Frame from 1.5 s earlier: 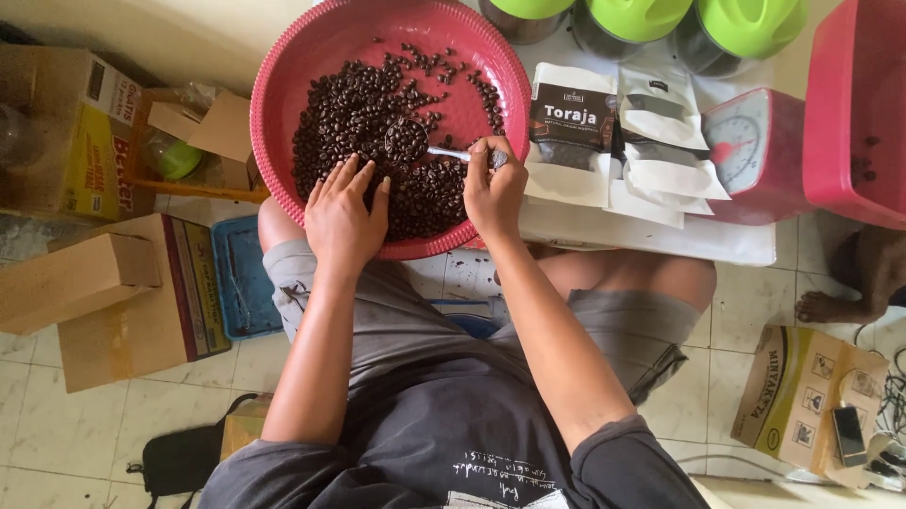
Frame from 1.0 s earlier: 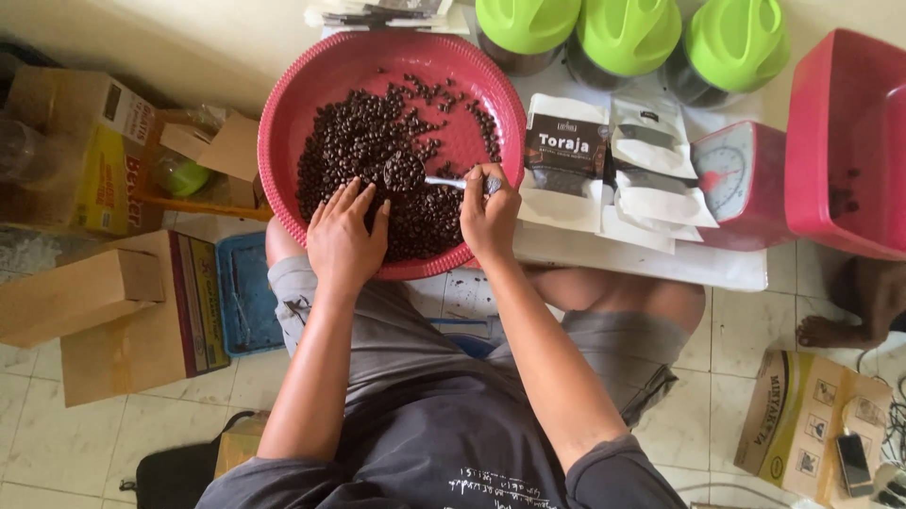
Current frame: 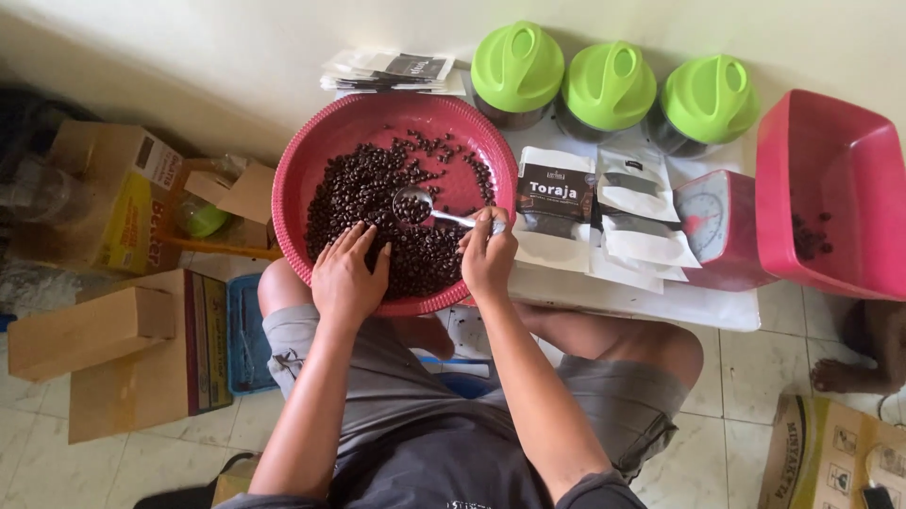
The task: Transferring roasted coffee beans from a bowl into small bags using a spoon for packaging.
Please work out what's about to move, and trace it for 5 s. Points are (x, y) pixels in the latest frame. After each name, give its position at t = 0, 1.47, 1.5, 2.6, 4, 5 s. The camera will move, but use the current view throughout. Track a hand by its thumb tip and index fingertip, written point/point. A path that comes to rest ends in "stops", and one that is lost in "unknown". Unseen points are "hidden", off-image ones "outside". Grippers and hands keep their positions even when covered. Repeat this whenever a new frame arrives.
metal spoon with white handle: (443, 215) (446, 204) (445, 204) (442, 204) (442, 207) (566, 209)
left hand: (389, 248)/(374, 228) (390, 238)/(374, 218) (390, 238)/(374, 219) (391, 237)/(376, 219) (391, 237)/(375, 220) (436, 239)/(426, 215)
right hand: (487, 215)/(473, 222) (489, 212)/(473, 220) (490, 211)/(473, 219) (485, 211)/(472, 219) (486, 211)/(473, 220) (619, 228)/(608, 233)

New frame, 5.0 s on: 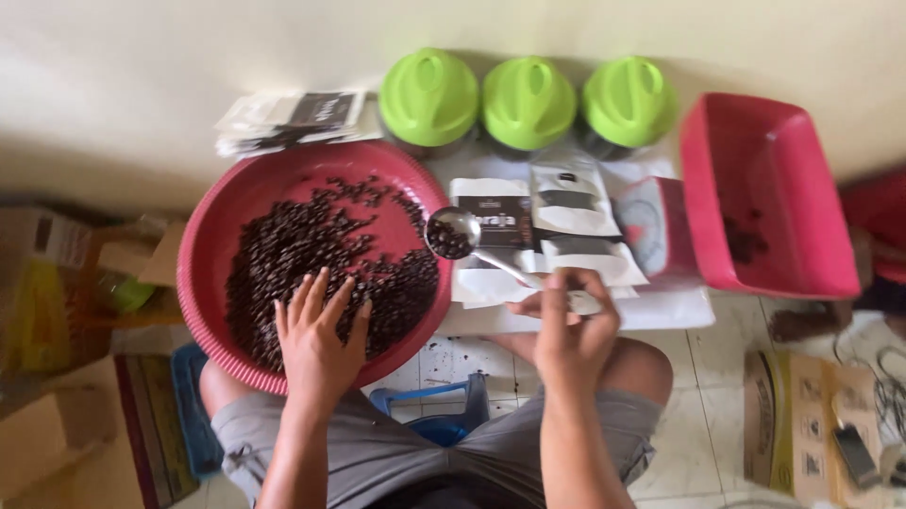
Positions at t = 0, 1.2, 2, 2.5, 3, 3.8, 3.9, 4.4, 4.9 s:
metal spoon with white handle: (495, 262) (689, 253) (335, 228) (349, 274) (366, 266) (373, 257) stops
left hand: (369, 306)/(353, 281) (342, 309)/(331, 283) (327, 308)/(273, 288) (327, 311)/(281, 280) (332, 312)/(288, 283) stops
right hand: (552, 277)/(543, 280) (738, 352)/(740, 339) (361, 244)/(358, 245) (383, 250)/(374, 269) (414, 253)/(399, 267) (419, 254)/(405, 267) stops

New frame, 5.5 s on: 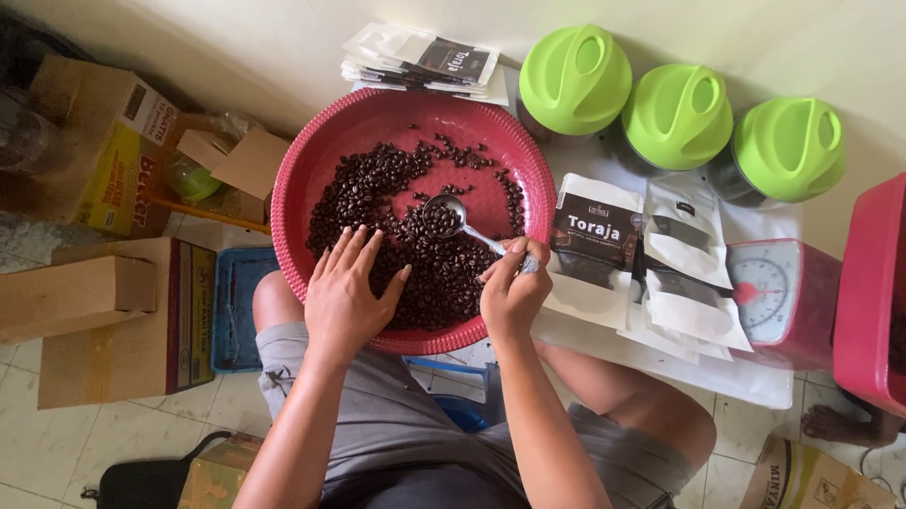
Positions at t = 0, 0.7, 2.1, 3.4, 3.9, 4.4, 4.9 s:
metal spoon with white handle: (476, 235) (478, 235) (482, 234) outside (648, 287) (494, 268) (450, 250)
left hand: (411, 273)/(380, 234) (410, 274)/(380, 235) (410, 278)/(381, 238) (498, 291)/(484, 246) (394, 259)/(372, 228) (422, 276)/(389, 239) (399, 265)/(379, 222)
right hand: (521, 244)/(501, 250) (523, 249)/(503, 255) (526, 245)/(507, 248) outside (591, 361)/(648, 375) (519, 294)/(511, 294) (496, 249)/(478, 259)

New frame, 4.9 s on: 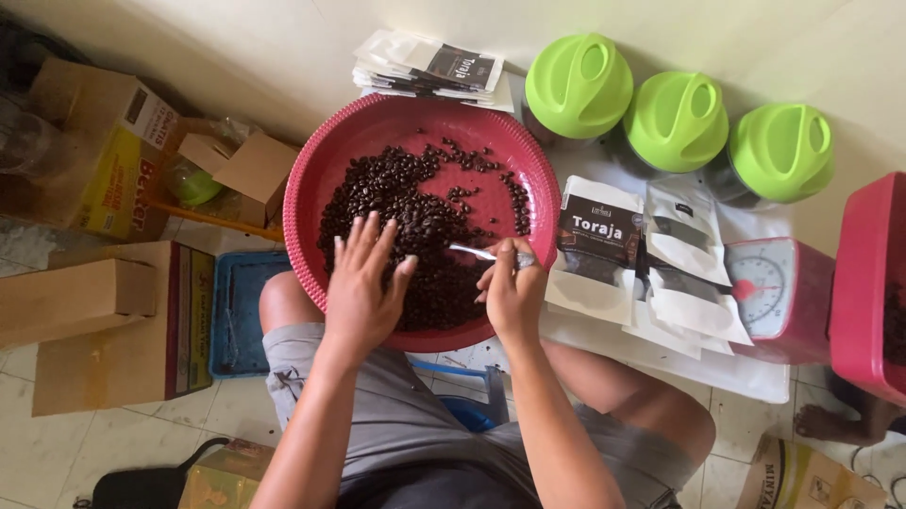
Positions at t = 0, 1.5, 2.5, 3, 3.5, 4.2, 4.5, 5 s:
metal spoon with white handle: (463, 249) (471, 245) (479, 239) (480, 236) (480, 239) stops
right hand: (508, 247)/(489, 257) (522, 254)/(501, 264) stops

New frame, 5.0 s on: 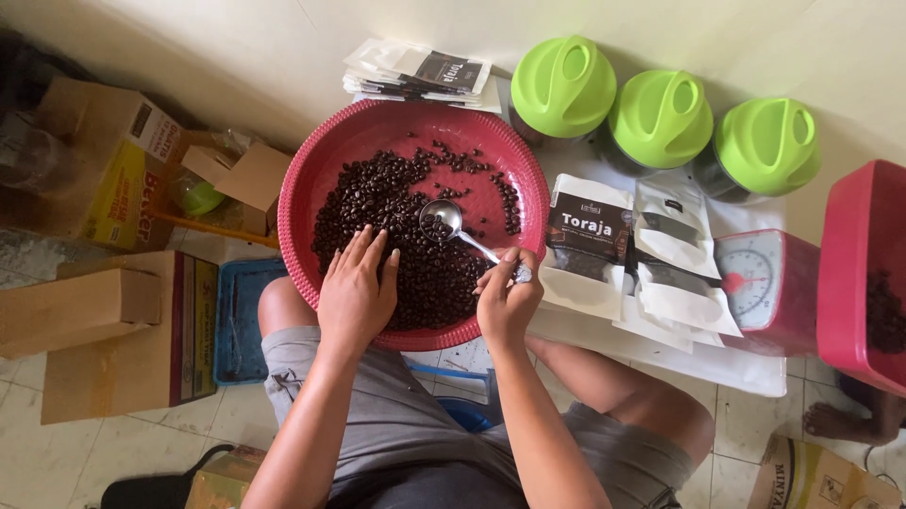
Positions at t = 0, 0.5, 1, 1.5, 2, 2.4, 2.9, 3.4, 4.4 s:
metal spoon with white handle: (473, 242) (483, 250) (758, 308) outside (749, 295) (544, 267) (425, 267) (460, 245) (467, 243)
left hand: (398, 255)/(385, 234) (401, 266)/(393, 238) (484, 302)/(486, 262) (488, 300)/(488, 257) (413, 267)/(411, 240) (387, 257)/(368, 237) (395, 255)/(399, 224) (401, 255)/(390, 233) (400, 254)/(385, 234)
right hand: (510, 253)/(494, 261) (532, 262)/(511, 269) (849, 383)/(857, 391) outside (800, 381)/(797, 378) (553, 287)/(548, 288) (460, 262)/(448, 275) (507, 253)/(490, 263) (518, 256)/(497, 268)

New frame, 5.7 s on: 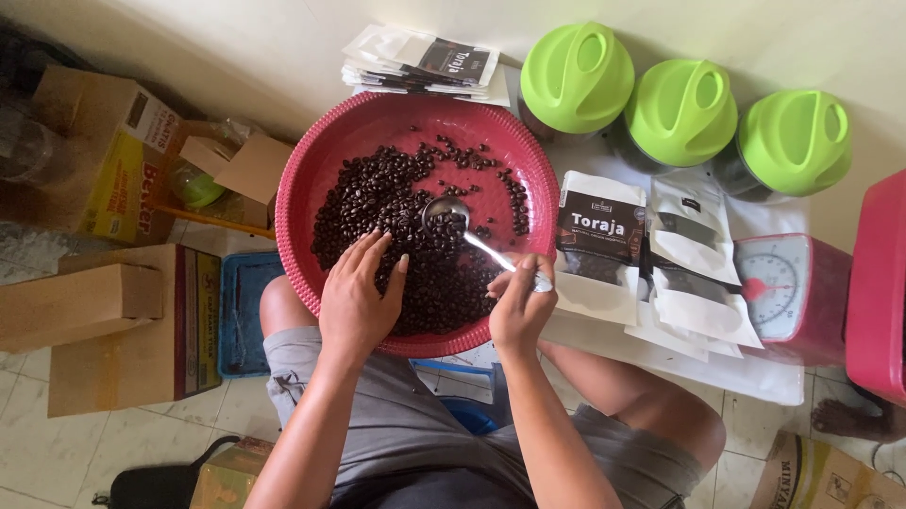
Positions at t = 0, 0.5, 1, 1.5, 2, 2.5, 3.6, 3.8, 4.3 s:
metal spoon with white handle: (478, 243) (480, 244) (476, 245) (476, 248) (476, 248) (478, 246) (641, 291) (830, 361) outside
left hand: (407, 259)/(389, 237) (406, 259)/(389, 237) (407, 260)/(389, 238) (407, 260)/(389, 238) (407, 260)/(390, 238) (407, 260)/(390, 238) (486, 287)/(477, 255) (488, 290)/(478, 254) (465, 276)/(457, 243)
right hand: (530, 260)/(510, 270) (532, 260)/(510, 270) (530, 260)/(508, 268) (524, 261)/(503, 270) (525, 263)/(504, 272) (531, 262)/(510, 271) (728, 350)/(702, 350) outside outside

